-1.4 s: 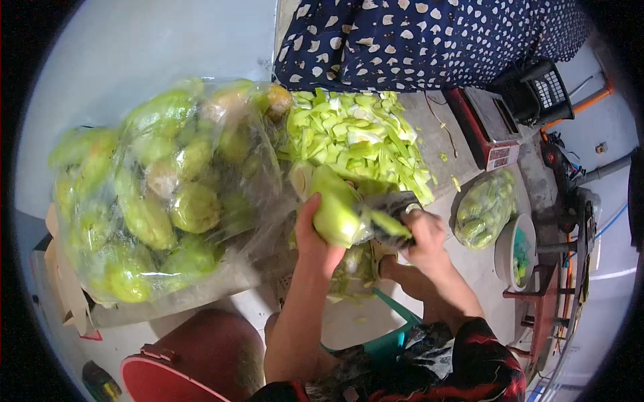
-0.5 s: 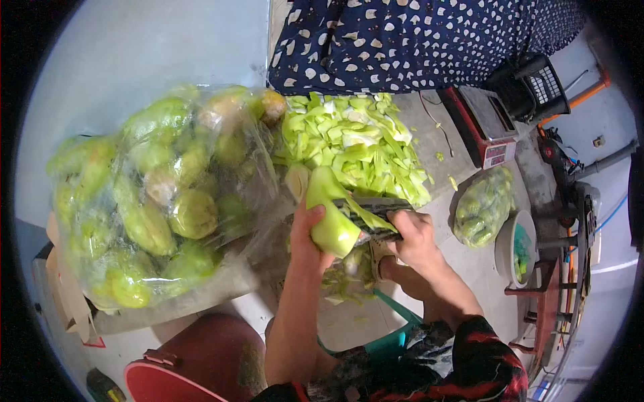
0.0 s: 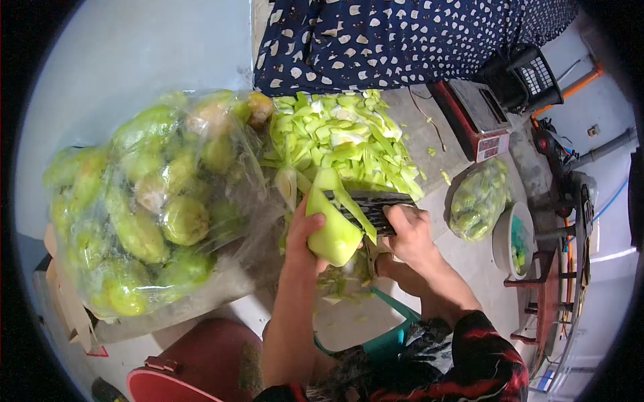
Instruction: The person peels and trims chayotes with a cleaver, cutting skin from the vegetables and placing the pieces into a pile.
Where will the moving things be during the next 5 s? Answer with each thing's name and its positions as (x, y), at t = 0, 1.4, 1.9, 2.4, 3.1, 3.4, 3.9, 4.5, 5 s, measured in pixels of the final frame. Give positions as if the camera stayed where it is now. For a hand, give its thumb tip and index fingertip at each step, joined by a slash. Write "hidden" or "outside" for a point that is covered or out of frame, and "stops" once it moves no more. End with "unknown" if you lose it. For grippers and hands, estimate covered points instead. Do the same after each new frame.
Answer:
cleaver with dark patterned blade: (370, 211) (365, 220) (358, 231) (369, 215) (366, 216) (371, 195) (373, 195) (358, 250) (365, 234)
peeled chayote (main piece): (332, 219) (314, 210) (334, 204) (320, 210) (320, 213) (331, 220) (335, 222) (328, 213) (332, 209)
left hand: (319, 220)/(332, 185) (292, 202)/(308, 184) (315, 209)/(337, 198) (286, 197)/(314, 181) (286, 198)/(313, 182) (302, 201)/(337, 191) (310, 203)/(343, 193) (301, 196)/(337, 189) (304, 200)/(335, 192)
right hand: (382, 233)/(391, 219) (376, 241)/(382, 223) (381, 242)/(388, 228) (380, 230)/(389, 222) (374, 231)/(384, 221) (381, 218)/(385, 205) (382, 216)/(392, 204) (376, 258)/(380, 248) (372, 243)/(387, 234)

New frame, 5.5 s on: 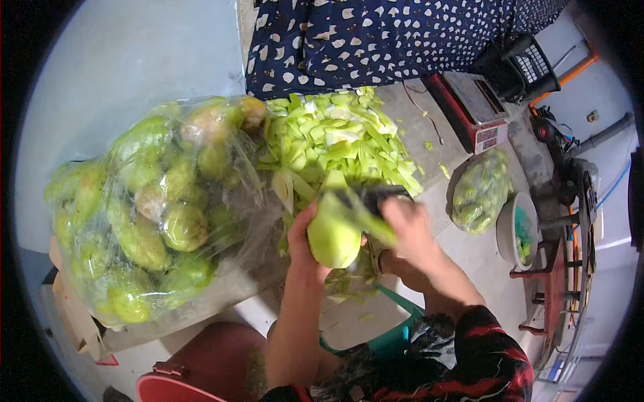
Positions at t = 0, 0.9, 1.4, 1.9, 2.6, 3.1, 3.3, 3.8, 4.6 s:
cleaver with dark patterned blade: (374, 204) (387, 238) (352, 252) (376, 280) (349, 277) (377, 285) (375, 285) (388, 291) (360, 272)
peeled chayote (main piece): (334, 225) (319, 211) (322, 221) (319, 224) (329, 238) (333, 234) (333, 237) (331, 241) (328, 241)
left hand: (302, 202)/(332, 191) (294, 193)/(295, 174) (297, 201)/(306, 188) (293, 202)/(300, 188) (303, 208)/(311, 193) (304, 202)/(315, 202) stops
right hand: (377, 222)/(385, 213) (388, 255)/(403, 262) (353, 268)/(367, 275) (373, 300)/(389, 309) (355, 296)/(366, 298) (368, 303)/(383, 307) (367, 305)/(384, 314) (377, 310)/(391, 315) (360, 292)/(376, 298)

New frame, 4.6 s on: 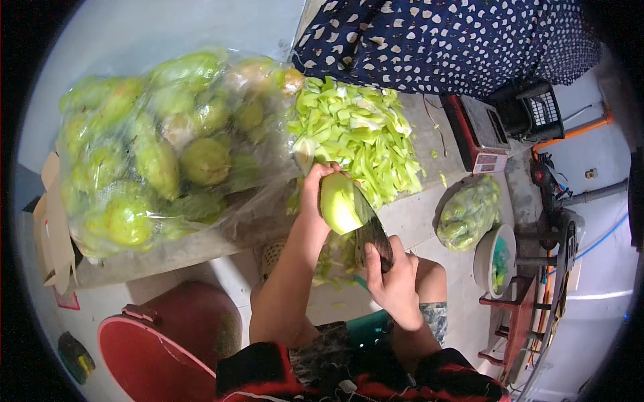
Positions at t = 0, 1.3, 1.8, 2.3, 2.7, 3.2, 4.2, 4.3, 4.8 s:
cleaver with dark patterned blade: (371, 229) (370, 218) (402, 223) (405, 221) (399, 224) (397, 228) (381, 235) (379, 235) (369, 245)
peeled chayote (main piece): (342, 203) (354, 205) (374, 209) (380, 207) (389, 203) (395, 206) (390, 197) (390, 195) (379, 207)
left hand: (328, 167)/(336, 167) (337, 170)/(345, 169) (358, 202)/(368, 182) (371, 206)/(373, 184) (379, 201)/(378, 183) (387, 206)/(388, 188) (391, 204)/(381, 180) (397, 207)/(385, 177) (387, 206)/(384, 173)
right hand: (369, 248)/(381, 257) (359, 233)/(366, 235) (393, 239)/(393, 237) (392, 237)/(391, 239) (388, 234)/(388, 236) (395, 236)/(394, 235) (378, 236)/(381, 219) (378, 230)/(384, 213) (371, 242)/(372, 228)

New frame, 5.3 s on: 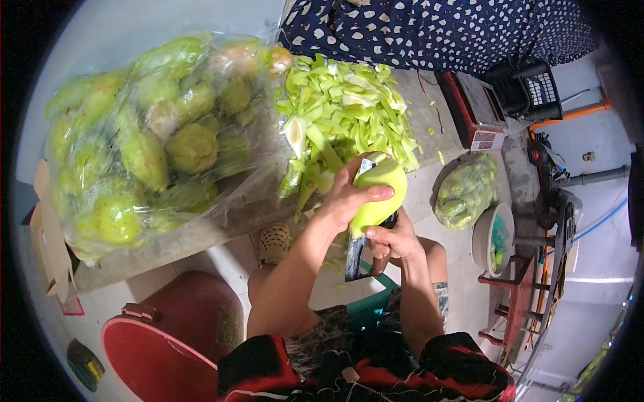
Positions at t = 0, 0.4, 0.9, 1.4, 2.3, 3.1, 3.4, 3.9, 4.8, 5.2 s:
cleaver with dark patterned blade: (364, 229) (362, 222) (413, 114) (384, 211) (386, 204) (387, 199) (387, 198) (385, 203) (334, 208) (330, 198)
peeled chayote (main piece): (378, 193) (345, 163) (330, 148) (334, 157) (354, 164) (361, 166) (361, 166) (355, 175) (316, 158) (318, 158)
peeled chayote half: hidden (385, 180) (330, 81) stops
left hand: (391, 191)/(386, 159) (331, 144)/(339, 134) (279, 135)/(310, 120) (317, 144)/(343, 143) (336, 147)/(362, 143) (339, 151)/(369, 147) (338, 151)/(366, 148) (339, 149)/(370, 148) (283, 154)/(311, 133) (289, 156)/(314, 139)
right hand: (364, 231)/(372, 202) (372, 207)/(373, 204) (411, 114)/(416, 119) (392, 217)/(390, 228) (391, 208)/(391, 227) (389, 202)/(390, 222) (387, 200)/(389, 221) (385, 204)/(389, 219) (346, 245)/(354, 236) (342, 232)/(350, 225)

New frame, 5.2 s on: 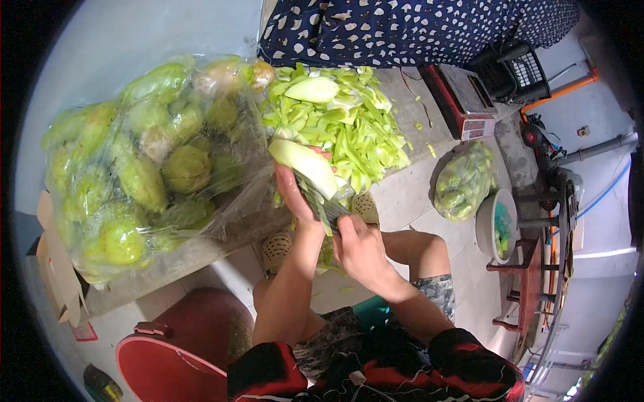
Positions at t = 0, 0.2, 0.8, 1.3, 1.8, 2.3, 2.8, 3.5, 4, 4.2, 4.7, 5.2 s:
cleaver with dark patterned blade: (321, 203) (319, 196) (314, 183) (313, 170) (338, 171) (363, 147) (372, 174) (356, 133) (361, 141) (368, 140) (379, 136) (368, 139)
peeled chayote (main piece): (305, 166) (306, 164) (305, 160) (292, 155) (302, 158) (289, 150) (313, 160) (328, 180) (342, 171) (325, 145) (349, 163) (338, 161)
left hand: (276, 167)/(300, 149) (281, 166)/(299, 149) (275, 160)/(304, 144) (281, 149)/(285, 133) (294, 150)/(291, 128) (250, 142)/(281, 120) (291, 146)/(321, 130) (335, 200)/(332, 147) (334, 188)/(345, 131) (324, 171)/(327, 112) (342, 182)/(356, 130) (335, 179)/(347, 124)
right hand: (336, 235)/(342, 228) (332, 229)/(340, 221) (330, 222)/(335, 213) (323, 206)/(327, 198) (351, 192)/(348, 182) (367, 162)/(369, 160) (378, 192)/(390, 197) (363, 161)/(368, 140) (370, 163)/(371, 150) (378, 164)/(380, 151) (386, 159)/(390, 146) (384, 160)/(381, 149)

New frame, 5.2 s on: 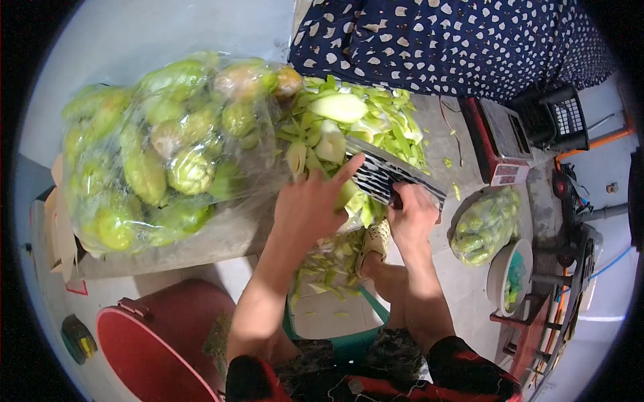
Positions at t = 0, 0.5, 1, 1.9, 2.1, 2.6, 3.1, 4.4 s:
cleaver with dark patterned blade: (385, 174) (387, 159) (444, 157) (467, 157) (470, 159) (432, 160) (377, 176) (377, 186)
peeled chayote (main piece): (345, 194) (269, 169) (138, 347) hidden hidden hidden hidden hidden
peeled chayote half: (338, 108) (338, 108) (338, 108) (356, 103) (349, 109) (346, 102) (329, 158) (333, 161)
left hand: (339, 212)/(362, 155) (262, 153)/(270, 139) (133, 343)/(120, 332) (361, 120)/(371, 85) (350, 124)/(363, 97) (328, 78)/(330, 82) (298, 148)/(325, 143) (307, 134)/(329, 138)
right hand: (398, 199)/(397, 188) (390, 193)/(399, 180) (432, 170)/(443, 173) (453, 167)/(460, 177) (456, 165)/(463, 176) (434, 170)/(437, 175) (387, 179)/(385, 185) (386, 187)/(388, 200)

